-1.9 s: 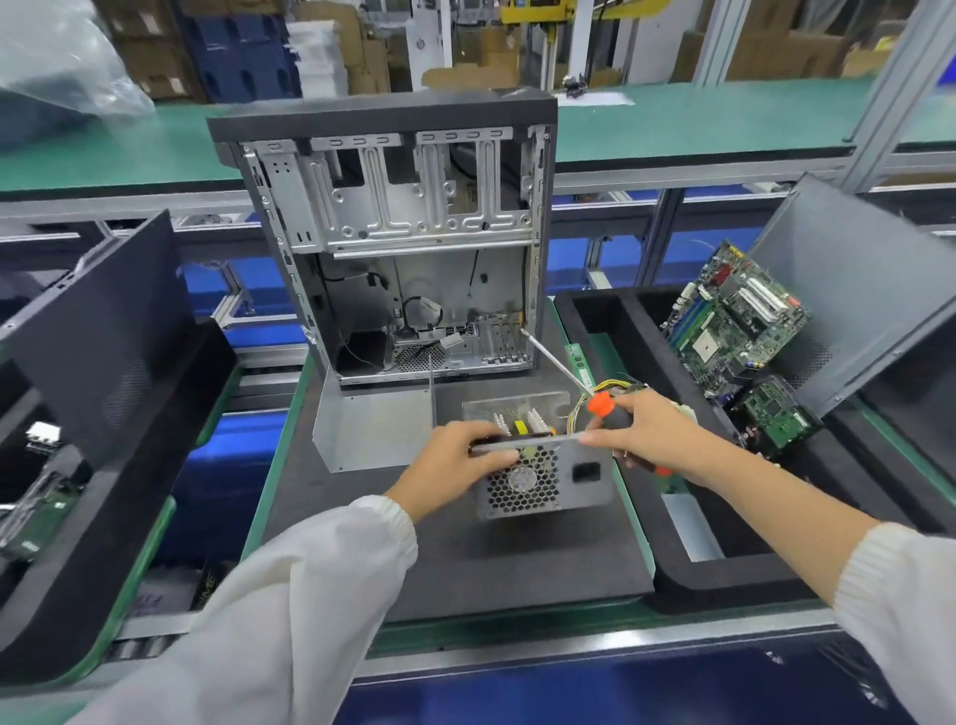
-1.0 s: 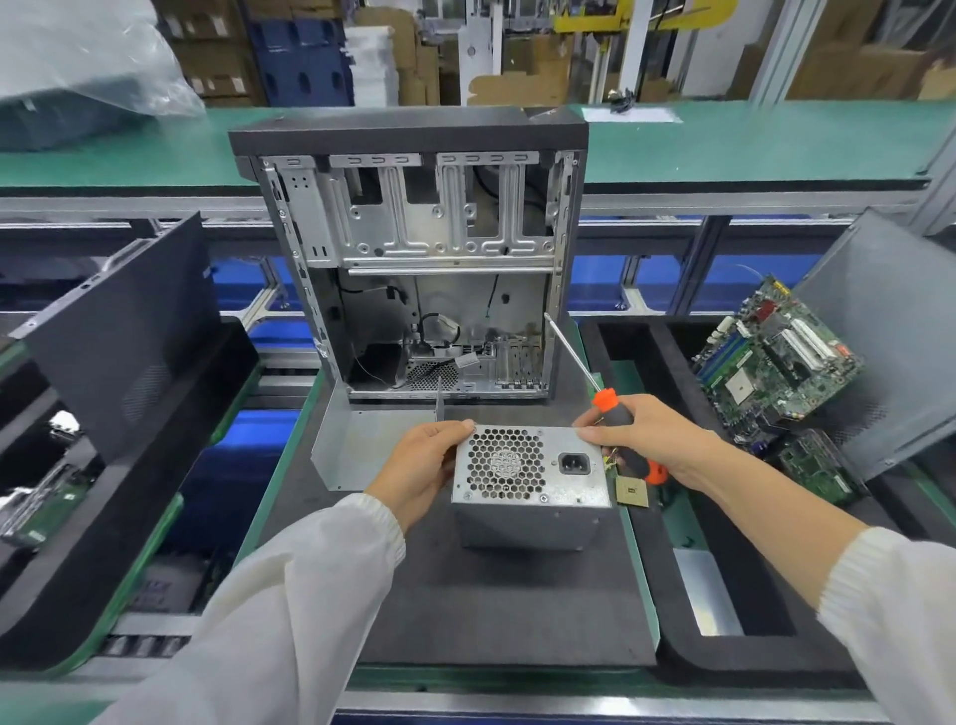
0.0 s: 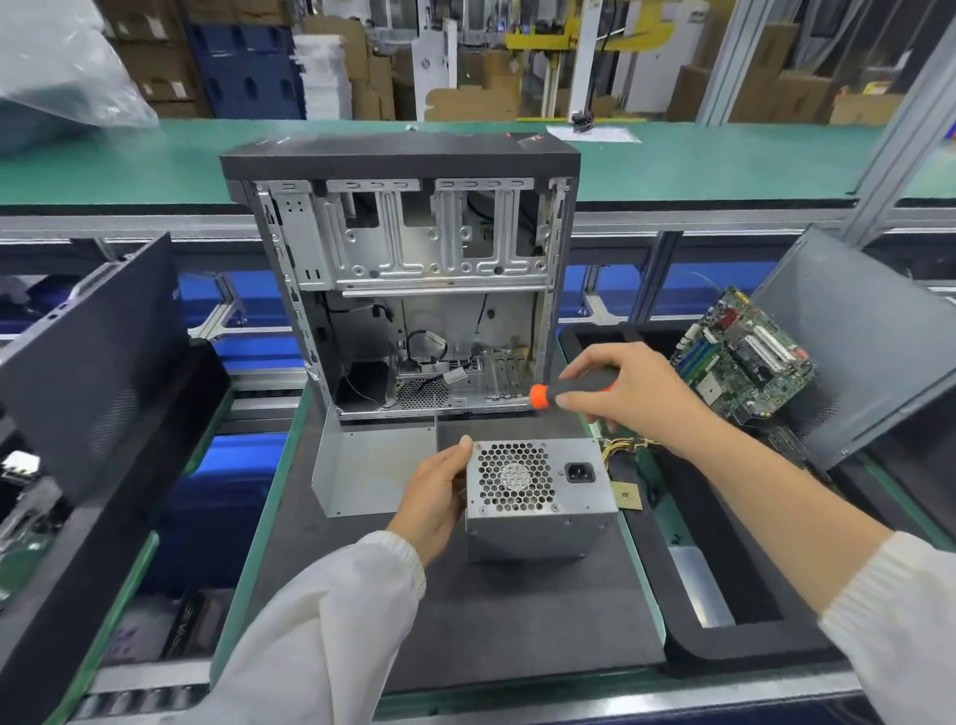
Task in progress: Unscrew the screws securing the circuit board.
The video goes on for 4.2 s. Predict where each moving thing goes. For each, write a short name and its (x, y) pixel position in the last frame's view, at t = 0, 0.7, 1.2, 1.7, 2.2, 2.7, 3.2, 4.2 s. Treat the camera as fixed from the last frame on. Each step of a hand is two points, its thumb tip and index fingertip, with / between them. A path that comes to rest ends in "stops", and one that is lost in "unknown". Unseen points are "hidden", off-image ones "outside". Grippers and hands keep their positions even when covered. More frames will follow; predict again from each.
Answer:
orange and black screwdriver: (541, 396) (522, 390) (518, 387) (491, 385) (490, 395) (475, 395) (500, 398) (459, 450)
left hand: (469, 441)/(496, 454) (469, 446)/(494, 457) (469, 446)/(496, 455) (472, 449)/(498, 459) (468, 452)/(491, 465) (476, 469)/(495, 476) (473, 459)/(494, 466) (476, 465)/(490, 477)
right hand: (559, 399)/(565, 385) (525, 337)/(557, 326) (518, 337)/(547, 324) (450, 315)/(531, 316) (495, 366)/(484, 350) (421, 317)/(497, 385) (521, 368)/(505, 379) (448, 403)/(443, 409)

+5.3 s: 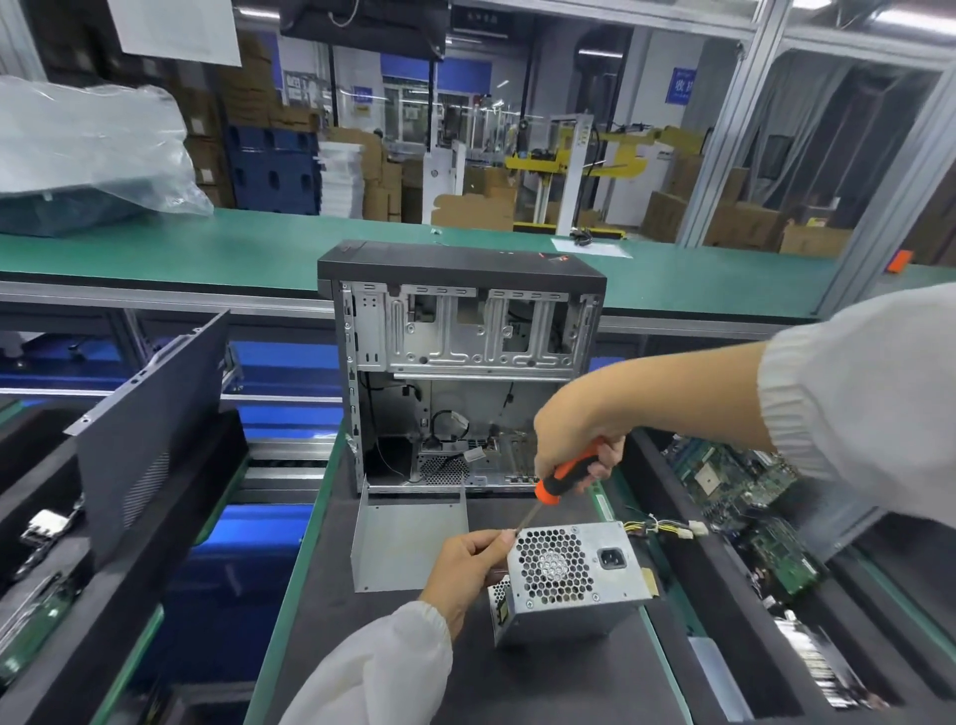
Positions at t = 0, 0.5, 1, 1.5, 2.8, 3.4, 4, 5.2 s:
orange and black screwdriver: (548, 492) (547, 491) (544, 466) (527, 448) (590, 421) (606, 446) (605, 450) (607, 456)
left hand: (512, 538)/(527, 540) (516, 535)/(527, 534) (517, 530)/(524, 525) (516, 512)/(508, 508) (510, 479)/(520, 480) (550, 498)/(553, 504) (581, 521)/(570, 503) (581, 520)/(570, 507)
right hand: (542, 473)/(578, 483) (538, 490)/(568, 458) (495, 402)/(573, 410) (473, 388)/(541, 393) (587, 378)/(594, 376) (598, 403)/(606, 402) (599, 405)/(605, 402) (569, 396)/(632, 400)

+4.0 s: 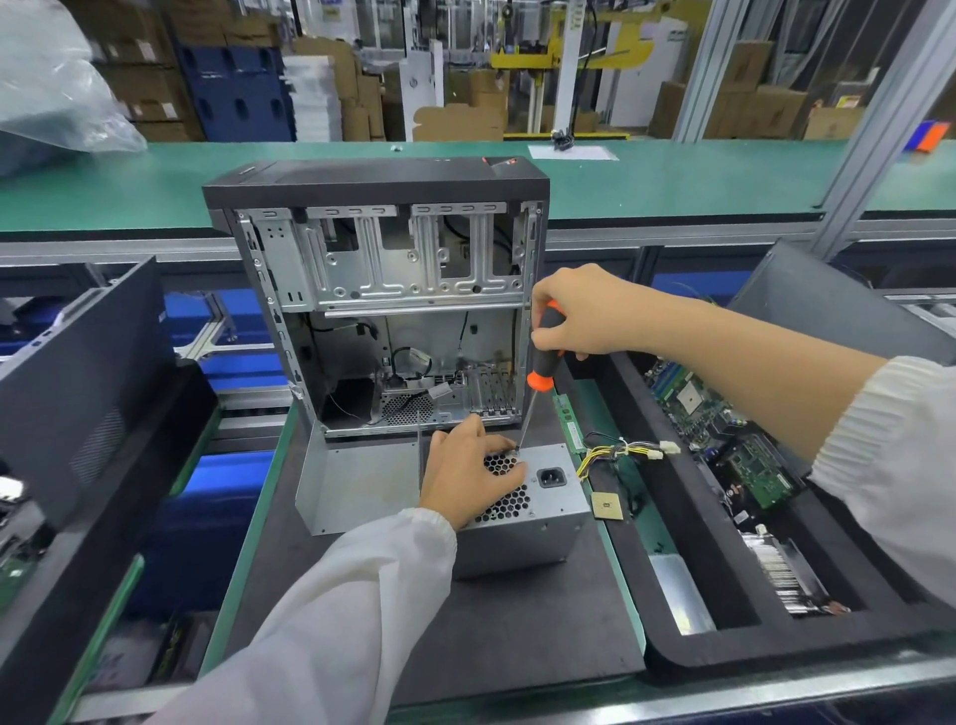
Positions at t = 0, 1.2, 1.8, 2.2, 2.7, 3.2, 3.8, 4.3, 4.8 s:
orange and black screwdriver: (539, 381) (536, 388) (510, 385) (518, 382) (501, 376) (508, 378) (516, 377) (517, 382) (531, 380)
left hand: (527, 455)/(519, 437) (527, 455)/(519, 442) (523, 428)/(527, 433) (520, 422)/(527, 432) (514, 420)/(521, 418) (517, 421)/(527, 433) (523, 425)/(522, 434) (525, 427)/(521, 437) (520, 438)/(512, 440)
right hand: (531, 331)/(539, 327) (493, 324)/(563, 323) (518, 343)/(474, 351) (482, 324)/(529, 327) (448, 317)/(518, 310) (463, 329)/(520, 309) (509, 354)/(489, 329) (476, 347)/(525, 328) (543, 351)/(519, 349)

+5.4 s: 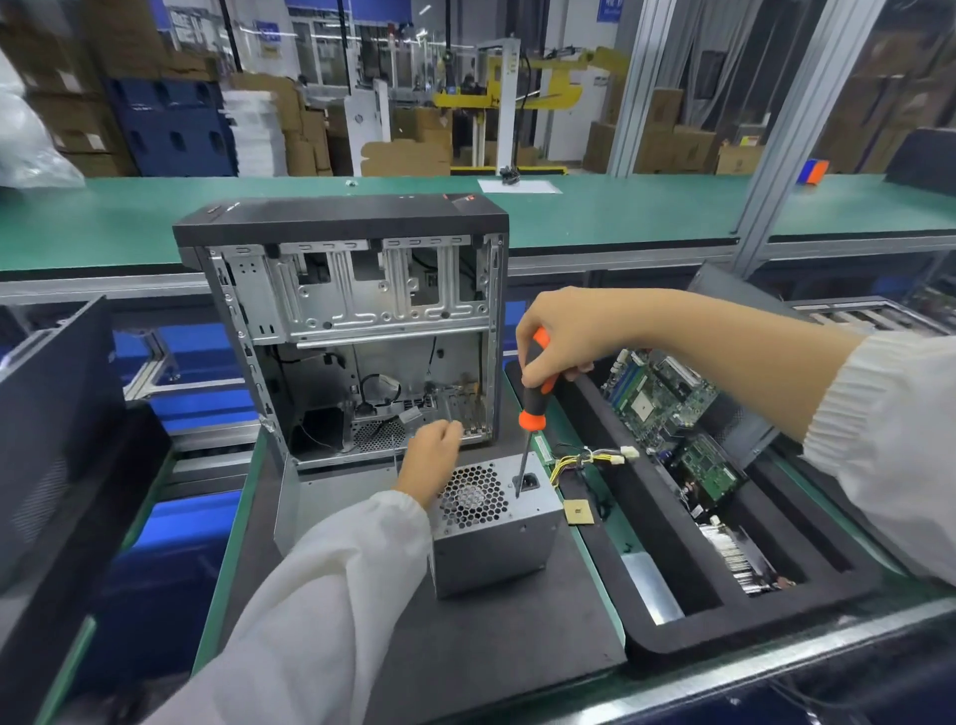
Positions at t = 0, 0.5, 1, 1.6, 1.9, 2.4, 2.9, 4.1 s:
orange and black screwdriver: (532, 420) (531, 435) (526, 438) (510, 448) (519, 449) (531, 444) (529, 445) (513, 453)
left hand: (454, 428)/(453, 447) (492, 470)/(499, 485) (516, 492)/(519, 490) (519, 500)/(516, 498) (520, 487)/(530, 477) (522, 485)/(532, 485) stops
right hand: (524, 373)/(528, 370) (522, 392)/(527, 383) (517, 396)/(526, 384) (464, 396)/(515, 391) (531, 423)/(503, 416) (509, 408)/(545, 401) (506, 406)/(541, 397) (466, 401)/(533, 397)

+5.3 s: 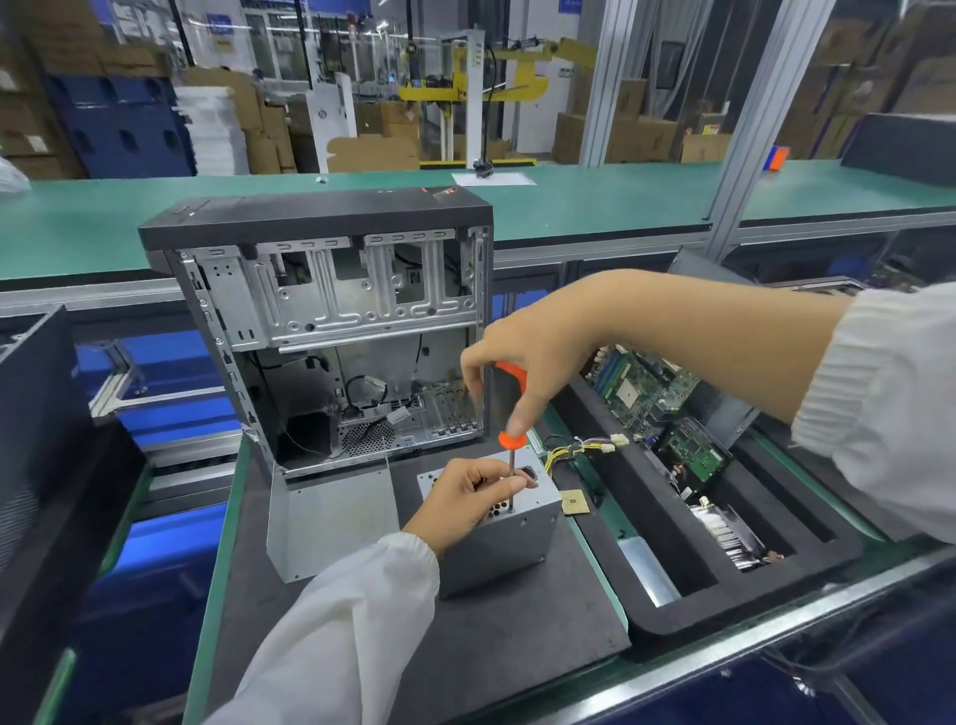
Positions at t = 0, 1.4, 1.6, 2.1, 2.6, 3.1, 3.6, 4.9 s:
orange and black screwdriver: (512, 438) (514, 433) (517, 421) (504, 400) (460, 447) stops
left hand: (523, 472)/(535, 483) (525, 485)/(526, 489) (514, 500)/(513, 495) (434, 458)/(434, 479) (445, 513)/(432, 547) (443, 525)/(438, 541) stops
right hand: (501, 432)/(484, 391) (492, 383)/(507, 372) (513, 370)/(504, 362) (506, 344)/(506, 338) (452, 393)/(453, 387) (451, 397)/(453, 390) (452, 398)/(454, 390) (418, 391)/(480, 377)

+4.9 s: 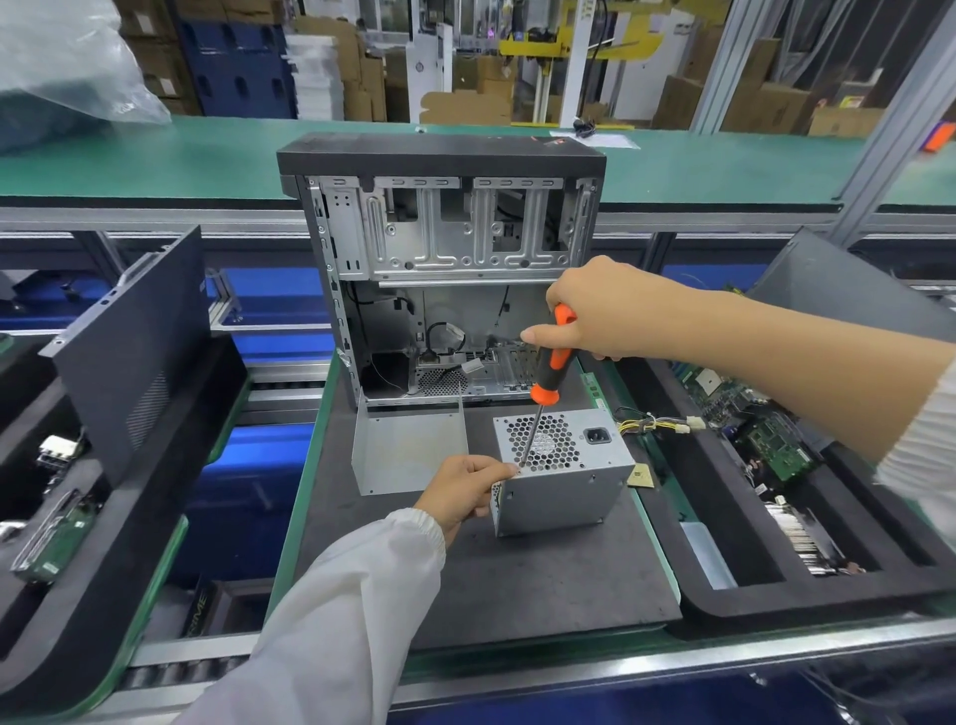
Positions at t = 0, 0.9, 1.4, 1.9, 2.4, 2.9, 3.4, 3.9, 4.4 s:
orange and black screwdriver: (545, 393) (542, 397) (544, 397) (539, 400) (547, 406) (532, 410) (532, 407) stops
left hand: (518, 470)/(513, 484) (517, 471)/(513, 488) (519, 448)/(527, 437) (528, 450)/(538, 442) (532, 456)/(536, 448) (540, 440)/(547, 433) (537, 422)/(549, 420) (550, 413)/(568, 420) (540, 414)/(556, 418)
right hand: (518, 329)/(581, 324) (517, 331)/(580, 327) (531, 352)/(548, 343) (528, 369)/(545, 354) (507, 325)/(583, 329) (523, 393)/(475, 344) (520, 395)/(492, 360) (525, 401)/(493, 356) (503, 396)/(512, 349)

